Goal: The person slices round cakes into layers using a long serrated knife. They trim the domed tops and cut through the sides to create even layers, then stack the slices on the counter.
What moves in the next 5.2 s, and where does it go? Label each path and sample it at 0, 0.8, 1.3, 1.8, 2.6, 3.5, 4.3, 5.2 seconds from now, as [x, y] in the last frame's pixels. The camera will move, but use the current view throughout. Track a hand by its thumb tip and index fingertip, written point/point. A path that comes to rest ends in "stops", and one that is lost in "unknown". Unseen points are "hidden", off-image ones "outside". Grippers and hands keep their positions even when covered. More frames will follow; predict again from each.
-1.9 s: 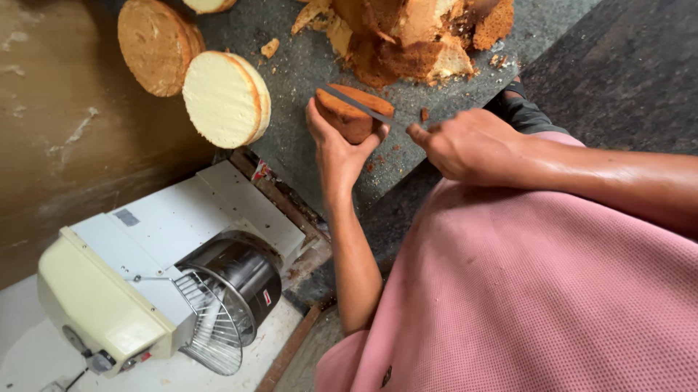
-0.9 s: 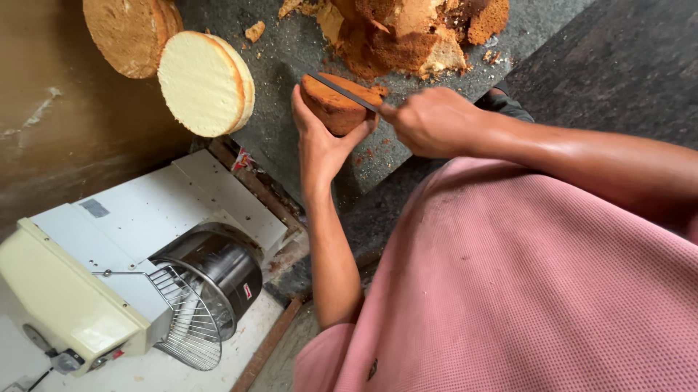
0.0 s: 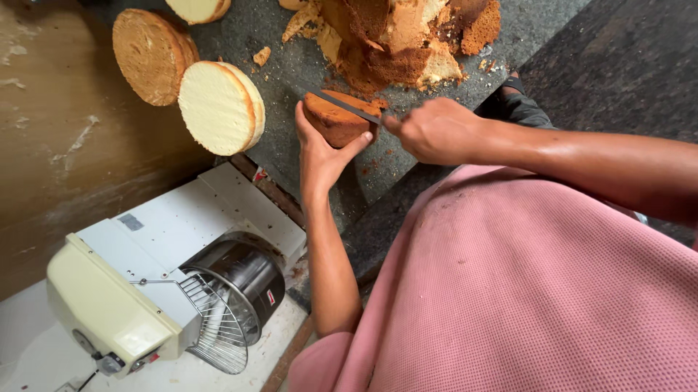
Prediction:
small round brown cake: [340, 119] [341, 116] [343, 116] [341, 117] [340, 120] [271, 143] [335, 106] [337, 86]
long serrated knife: [358, 112] [357, 105] [367, 107] [372, 110] [399, 106] [422, 122] [409, 34] [372, 24]
left hand: [369, 136]/[296, 101] [370, 137]/[297, 101] [372, 134]/[299, 100] [371, 133]/[297, 100] [360, 137]/[297, 109] [265, 152]/[242, 143] [408, 120]/[358, 100] [363, 78]/[311, 86]
right hand: [410, 136]/[387, 115] [408, 133]/[391, 114] [423, 137]/[402, 113] [433, 139]/[411, 116] [456, 130]/[437, 105] [462, 115]/[438, 110] [458, 57]/[453, 33] [434, 35]/[439, 27]

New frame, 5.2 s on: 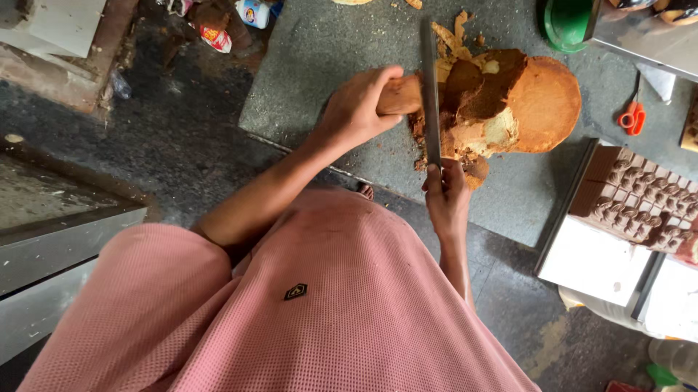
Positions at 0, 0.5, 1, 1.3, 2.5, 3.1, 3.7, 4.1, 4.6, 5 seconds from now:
long serrated knife: [431, 118] [420, 125] [421, 126] [417, 116] [412, 145] [410, 117] [407, 117] [408, 126] [412, 135] [407, 130]
left hand: [399, 120]/[394, 72] [411, 94]/[408, 87] [401, 113]/[390, 72] [399, 114]/[388, 76] [403, 115]/[389, 85] [403, 117]/[389, 85] [392, 116]/[373, 82] [394, 123]/[376, 86] [394, 121]/[375, 91] [395, 121]/[377, 98]
right hand: [433, 168]/[433, 168] [426, 173]/[433, 148] [425, 160]/[422, 181] [421, 144]/[423, 174] [419, 168]/[425, 201] [410, 144]/[417, 178] [406, 138]/[418, 172] [408, 150]/[420, 185] [407, 156]/[416, 189] [402, 149]/[416, 178]

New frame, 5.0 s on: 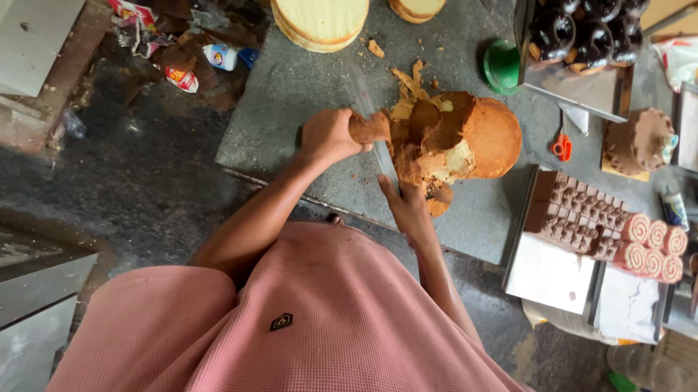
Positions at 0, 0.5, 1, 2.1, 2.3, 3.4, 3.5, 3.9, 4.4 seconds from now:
small round brown cake: [368, 128] [366, 131] [376, 141] [364, 145] [363, 144] stops
long serrated knife: [383, 156] [383, 139] [391, 159] [384, 157] [386, 170] [389, 157] [389, 159] [386, 166] [380, 165]
left hand: [370, 148]/[353, 127] [374, 152]/[357, 118] [382, 162]/[362, 136] [375, 165]/[359, 136] [374, 164]/[360, 135] [364, 158]/[352, 127] stops
right hand: [380, 172]/[391, 199] [385, 157]/[395, 186] [392, 180]/[401, 211] [386, 183]/[393, 212] [389, 193]/[395, 223] [388, 180]/[393, 212] [388, 181]/[393, 214] [385, 185]/[394, 222] [378, 189]/[389, 225]

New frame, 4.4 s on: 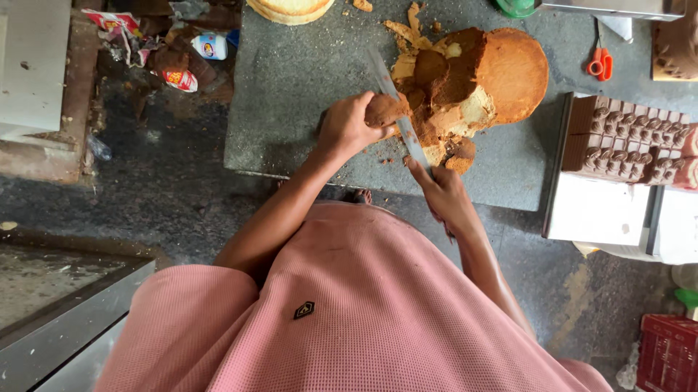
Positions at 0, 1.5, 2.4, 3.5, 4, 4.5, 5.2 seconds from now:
small round brown cake: [382, 111] [377, 117] [367, 116] [364, 116] [365, 115] [369, 114] [362, 116]
long serrated knife: [409, 135] [404, 135] [396, 127] [389, 129] [386, 127] [383, 123] [389, 127]
left hand: [394, 130]/[378, 104] [391, 141]/[370, 109] [379, 137]/[360, 105] [380, 136]/[357, 109] [381, 135]/[358, 110] [377, 135]/[362, 110] [377, 135]/[362, 104]
right hand: [411, 162]/[430, 197] [411, 161]/[421, 192] [401, 156]/[412, 187] [395, 161]/[410, 194] [393, 157]/[410, 188] [385, 149]/[401, 180] [392, 152]/[407, 185]

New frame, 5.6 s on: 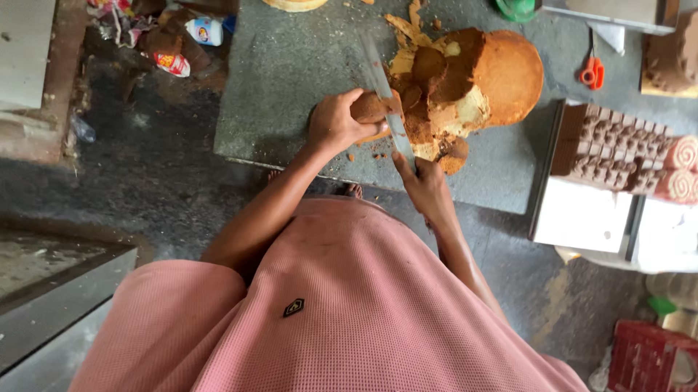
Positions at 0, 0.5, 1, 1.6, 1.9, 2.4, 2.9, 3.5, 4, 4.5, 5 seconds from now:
small round brown cake: [371, 110] [365, 106] [353, 108] [362, 113] [364, 115] [369, 120] [359, 121] [360, 117] [364, 116] [364, 126] [360, 121]
long serrated knife: [396, 126] [394, 128] [381, 118] [386, 133] [386, 136] [393, 126] [379, 123] [375, 124] [380, 138] stops
left hand: [387, 127]/[370, 97] [376, 124]/[363, 92] [366, 122]/[352, 96] [377, 127]/[360, 98] [377, 131]/[361, 103] [373, 143]/[364, 98] [368, 144]/[353, 103] [371, 137]/[357, 105] [373, 141]/[359, 112] [368, 156]/[363, 107] [369, 148]/[352, 111]
right hand: [396, 155]/[409, 186] [398, 155]/[404, 185] [383, 151]/[388, 185] [387, 161]/[386, 189] [388, 168]/[387, 195] [390, 152]/[381, 178] [378, 155]/[375, 186] [378, 157]/[376, 188] [382, 162]/[378, 190] stops

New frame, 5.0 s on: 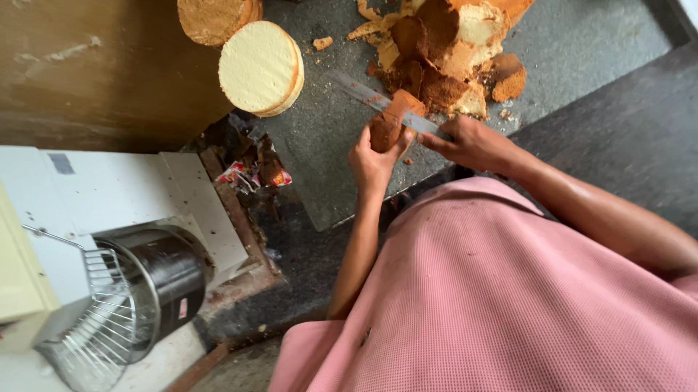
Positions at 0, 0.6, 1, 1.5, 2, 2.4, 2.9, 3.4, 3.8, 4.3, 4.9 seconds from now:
small round brown cake: [390, 125] [397, 123] [396, 121] [396, 122] [373, 132] [373, 142] [376, 139] [379, 135] [385, 134] [396, 131] [398, 132]
long serrated knife: [409, 119] [419, 127] [410, 125] [417, 134] [431, 124] [416, 128] [405, 127] [409, 124] [409, 127] [406, 119] [407, 120]
left hand: [413, 137]/[381, 123] [415, 135]/[389, 123] [412, 136]/[389, 129] [407, 137]/[385, 122] [389, 136]/[363, 122] [395, 158]/[353, 131] [392, 149]/[361, 129] [396, 144]/[367, 124] [405, 141]/[373, 121] [418, 140]/[383, 121] [418, 141]/[385, 119]
right hand: [423, 143]/[457, 158] [439, 153]/[459, 164] [430, 148]/[446, 159] [432, 153]/[457, 173] [444, 142]/[468, 168] [429, 146]/[448, 167] [419, 148]/[451, 165] [426, 147]/[454, 167] [425, 148]/[458, 168] [421, 144]/[453, 162] [421, 140]/[451, 160]

